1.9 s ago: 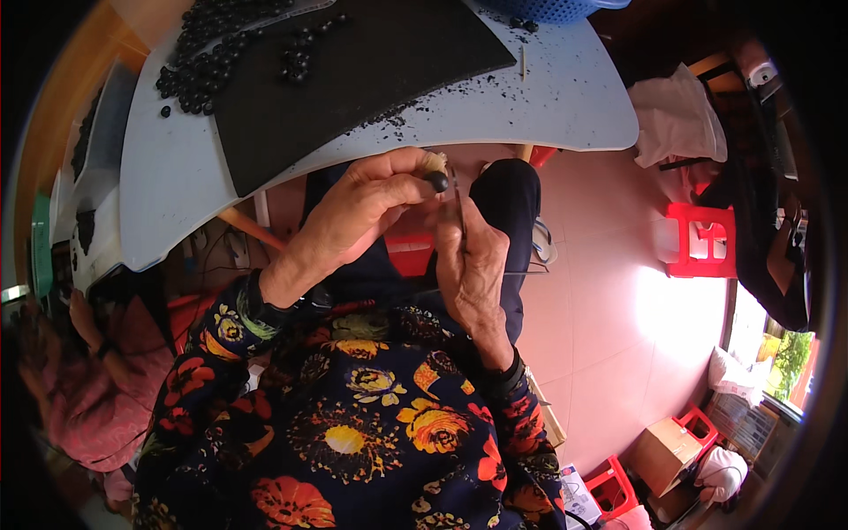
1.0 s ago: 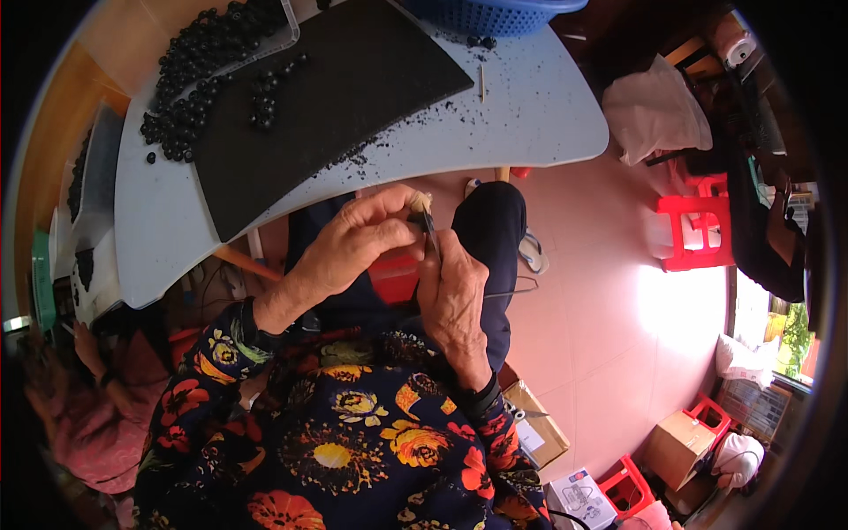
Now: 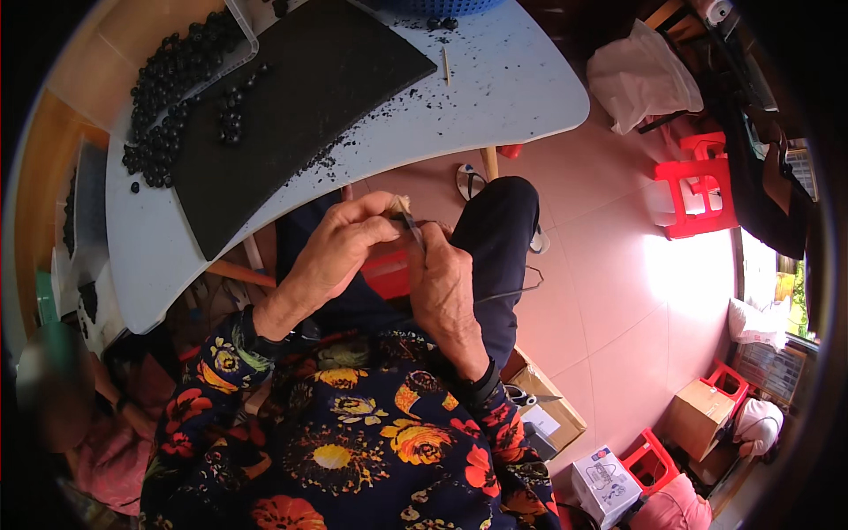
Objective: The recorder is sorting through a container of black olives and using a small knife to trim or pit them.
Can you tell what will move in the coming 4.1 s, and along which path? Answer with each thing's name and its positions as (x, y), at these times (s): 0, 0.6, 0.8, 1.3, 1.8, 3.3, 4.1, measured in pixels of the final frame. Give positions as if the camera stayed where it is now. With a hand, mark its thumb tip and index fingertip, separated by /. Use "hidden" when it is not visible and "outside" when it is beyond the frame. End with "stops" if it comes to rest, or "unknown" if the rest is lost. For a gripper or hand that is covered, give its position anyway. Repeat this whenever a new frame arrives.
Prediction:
small knife with yellow handle: (419, 240) (453, 223) (468, 226) (450, 226) (445, 254) (466, 240) (472, 228)
black olive: (400, 221) (408, 201) (408, 203) (418, 217) (424, 241) (421, 222) (418, 224)
left hand: (391, 226)/(409, 214) (396, 212)/(419, 198) (397, 211)/(418, 198) (407, 222)/(425, 219) (409, 240)/(429, 241) (406, 232)/(427, 214) (407, 234)/(421, 220)
right hand: (408, 247)/(421, 246) (442, 221)/(422, 228) (453, 226)/(429, 246) (442, 231)/(425, 244) (416, 256)/(422, 251) (421, 235)/(427, 232) (434, 232)/(425, 236)

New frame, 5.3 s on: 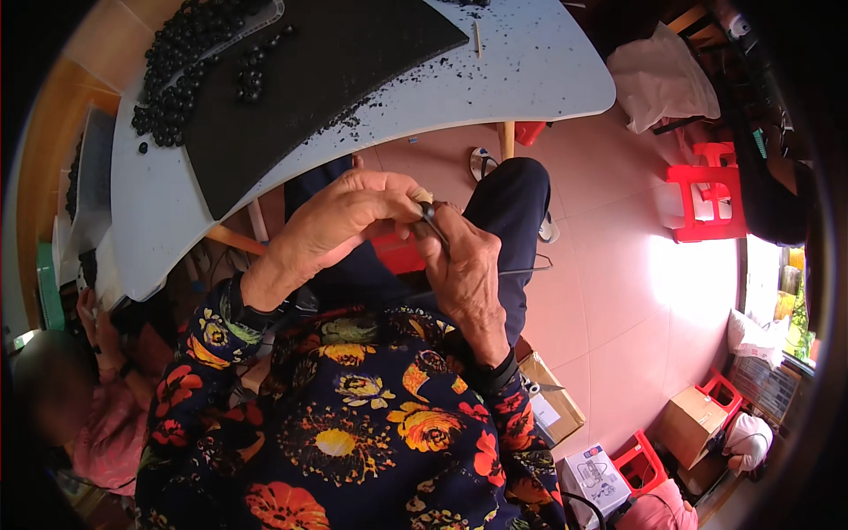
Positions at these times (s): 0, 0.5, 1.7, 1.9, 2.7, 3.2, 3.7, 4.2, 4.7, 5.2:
small knife with yellow handle: (441, 237) (445, 234) outside hidden (316, 14) (364, 107) (430, 179) (453, 173) (429, 201) (416, 220)
black olive: hidden hidden hidden hidden hidden (316, 121) (380, 162) (391, 179) (399, 190) (401, 188)
left hand: (408, 212)/(428, 210) (410, 204)/(433, 195) (358, 198)/(380, 176) (330, 178)/(350, 167) (316, 180)/(332, 175) (293, 126)/(330, 117) (355, 163)/(402, 159) (378, 189)/(403, 171) (385, 201)/(407, 182) (387, 195)/(407, 179)
right hand: (411, 233)/(434, 232) (419, 235)/(416, 219) outside outside (312, 31)/(311, 17) (314, 137)/(311, 113) (381, 174)/(377, 147) (434, 172)/(425, 177) (397, 200)/(408, 205) (389, 222)/(406, 215)

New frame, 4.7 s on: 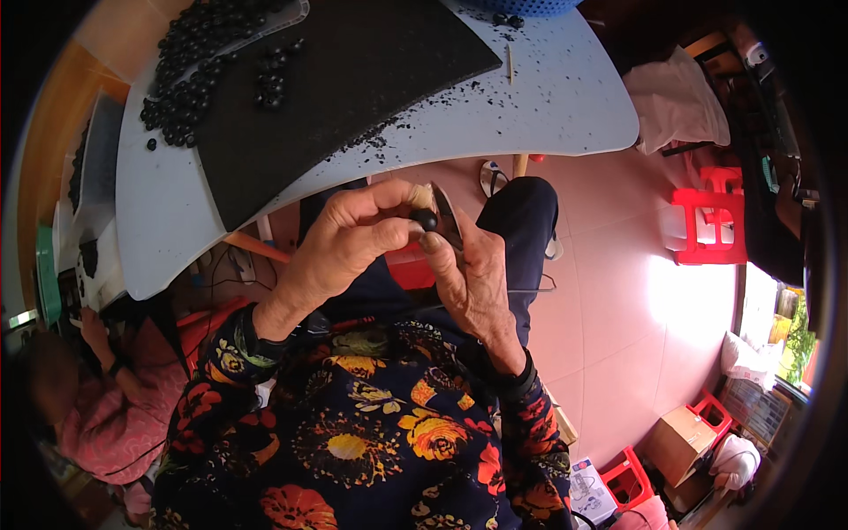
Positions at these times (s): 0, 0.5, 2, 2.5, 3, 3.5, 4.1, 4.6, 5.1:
small knife with yellow handle: (453, 233) (437, 250) (449, 242) (481, 215) (495, 229) (460, 222) (460, 247) (443, 272) (470, 231)
black olive: (424, 220) (425, 217) (427, 217) (437, 222) (430, 215) (425, 223) (436, 234) (433, 223) (433, 226)
left hand: (410, 231)/(433, 212) (411, 223)/(432, 207) (420, 229)/(434, 216) (427, 231)/(444, 213) (410, 220)/(437, 208) (408, 223)/(435, 221) (420, 232)/(439, 230) (418, 226)/(438, 221) (419, 232)/(438, 218)
right hand: (422, 232)/(430, 233) (411, 250)/(427, 243) (437, 253)/(435, 262) (452, 221)/(448, 226) (455, 224)/(459, 217) (446, 231)/(447, 238) (427, 252)/(453, 240) (419, 268)/(435, 258) (442, 230)/(442, 236)

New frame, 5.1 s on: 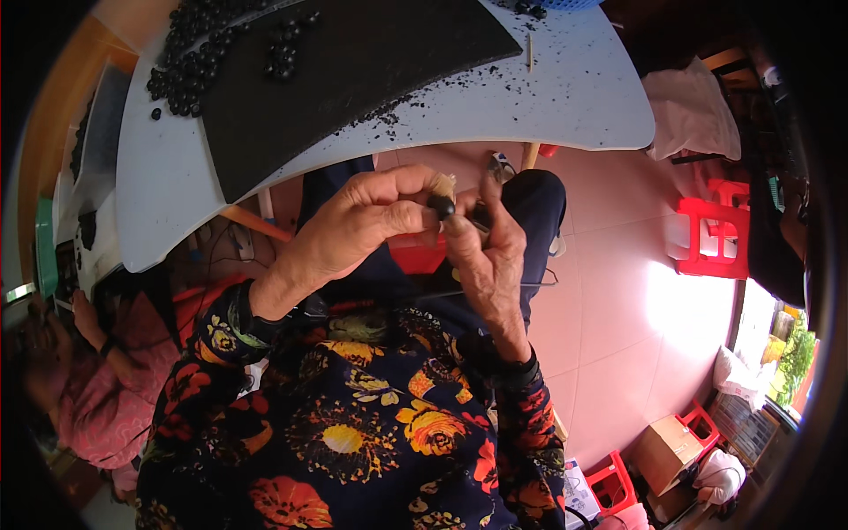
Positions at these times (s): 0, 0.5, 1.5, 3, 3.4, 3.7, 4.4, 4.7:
small knife with yellow handle: (481, 215) (481, 200) (467, 209) (489, 230) (490, 209) (500, 213) (477, 208) (467, 206)
left hand: (429, 211)/(449, 199) (418, 203)/(443, 189) (417, 197)/(443, 190) (432, 202)/(455, 198) (433, 211)/(457, 205) (424, 205)/(451, 196) (421, 203)/(448, 197) (408, 203)/(441, 175)
right hand: (452, 211)/(451, 218) (452, 194)/(437, 207) (450, 210)/(453, 216) (473, 234)/(467, 263) (467, 203)/(448, 212) (479, 206)/(466, 223) (462, 205)/(460, 189) (434, 201)/(424, 190)

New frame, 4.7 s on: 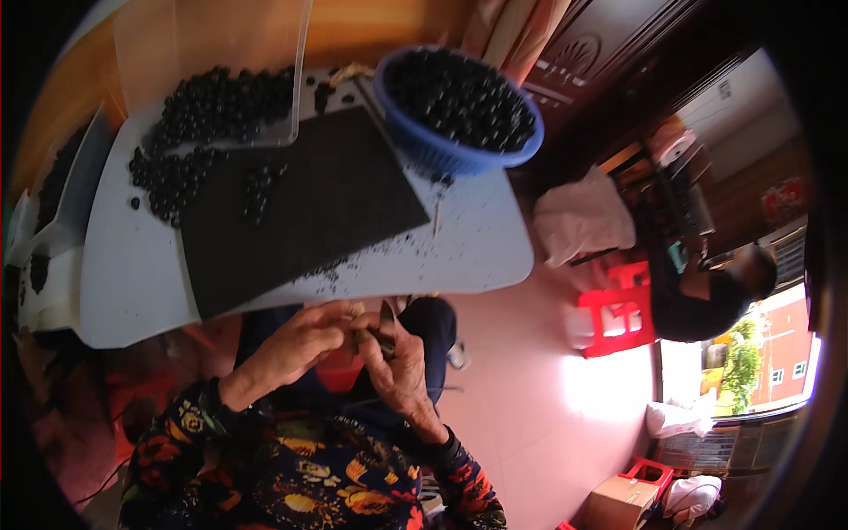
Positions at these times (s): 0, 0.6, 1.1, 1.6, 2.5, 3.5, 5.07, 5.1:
small knife with yellow handle: (387, 339) (531, 81) (337, 171) (323, 184) (406, 323) (400, 334) (397, 346) (397, 346)
black olive: hidden hidden hidden hidden (362, 314) (366, 328) stops
left hand: (346, 337)/(368, 316) (315, 308)/(329, 306) (314, 306)/(329, 307) (302, 300)/(315, 298) (365, 326)/(375, 311) (359, 340)/(371, 321) (363, 335)/(376, 326) (364, 336)/(377, 327)
right hand: (364, 336)/(356, 327) (512, 76)/(511, 75) (322, 180)/(325, 168) (316, 207)/(321, 193) (382, 316)/(373, 321) (381, 328)/(371, 333) (375, 347)/(373, 344) (374, 346)/(374, 343)

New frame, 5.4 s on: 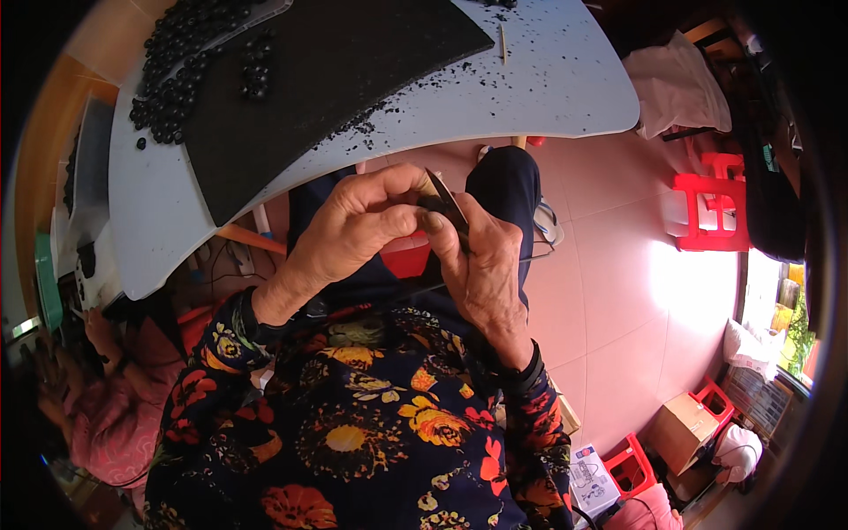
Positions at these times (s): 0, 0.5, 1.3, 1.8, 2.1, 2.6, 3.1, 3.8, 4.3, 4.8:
small knife with yellow handle: (457, 219) (462, 230) (450, 225) (483, 215) (513, 214) (491, 213) (457, 247) (492, 214) (485, 202) (460, 201)
black olive: (431, 205) (419, 186) (434, 198) (439, 210) (450, 212) (448, 231) (442, 222) (437, 213) (441, 216) hidden
left hand: (425, 219)/(444, 199) (407, 196)/(430, 179) (424, 207)/(441, 195) (426, 218)/(447, 206) (437, 218)/(460, 206) (438, 242)/(451, 227) (431, 225)/(450, 223) (428, 219)/(448, 207) (424, 222)/(446, 202) (419, 223)/(434, 198)
right hand: (425, 219)/(445, 219) (435, 225)/(447, 219) (434, 222)/(458, 219) (476, 215)/(481, 226) (495, 206)/(476, 225) (467, 208)/(454, 232) (439, 243)/(456, 237) (471, 216)/(467, 238) (468, 193)/(446, 225) (430, 200)/(423, 208)

